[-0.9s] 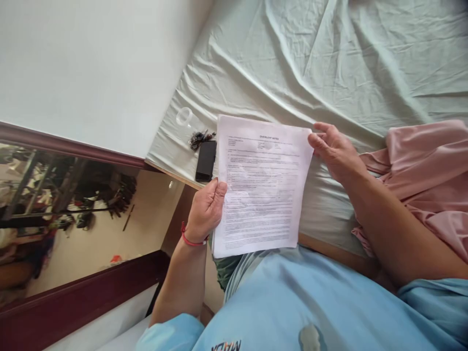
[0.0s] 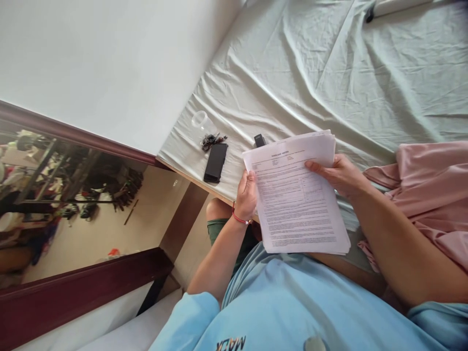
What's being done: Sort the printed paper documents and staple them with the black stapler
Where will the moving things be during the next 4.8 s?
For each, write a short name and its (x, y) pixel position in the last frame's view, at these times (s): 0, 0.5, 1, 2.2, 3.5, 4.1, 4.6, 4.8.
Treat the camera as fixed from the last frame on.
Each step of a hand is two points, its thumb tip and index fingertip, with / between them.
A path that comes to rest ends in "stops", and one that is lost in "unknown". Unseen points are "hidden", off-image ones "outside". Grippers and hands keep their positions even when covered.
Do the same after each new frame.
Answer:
stack of printed paper documents: (295, 195) (300, 197) (312, 202) (315, 204) (313, 213) (302, 207) (308, 223) (310, 215)
left hand: (252, 169)/(260, 169) (259, 172)/(265, 171) (276, 171)/(279, 179) (280, 164)/(281, 177) (273, 162)/(273, 176) (275, 176)/(272, 187) (274, 197)/(276, 206) (276, 193)/(277, 202)
right hand: (306, 164)/(304, 167) (318, 150)/(321, 142) (298, 150)/(286, 147) (295, 147)/(286, 151) (273, 153)/(273, 161) (287, 149)/(288, 155) (279, 164)/(281, 170) (278, 161)/(278, 166)

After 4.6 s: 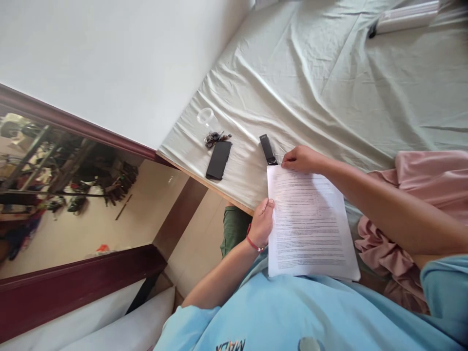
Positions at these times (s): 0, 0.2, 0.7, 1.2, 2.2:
stack of printed paper documents: (309, 222) (311, 215) (312, 204) (312, 202) (306, 203)
left hand: (278, 196)/(279, 205) (279, 192)/(280, 201) (281, 200)/(281, 209) (266, 164)/(271, 154) (246, 175)/(258, 179)
right hand: (283, 165)/(284, 170) (282, 162)/(281, 167) (280, 155)/(280, 160) (280, 155)/(278, 159) (272, 150)/(272, 159)

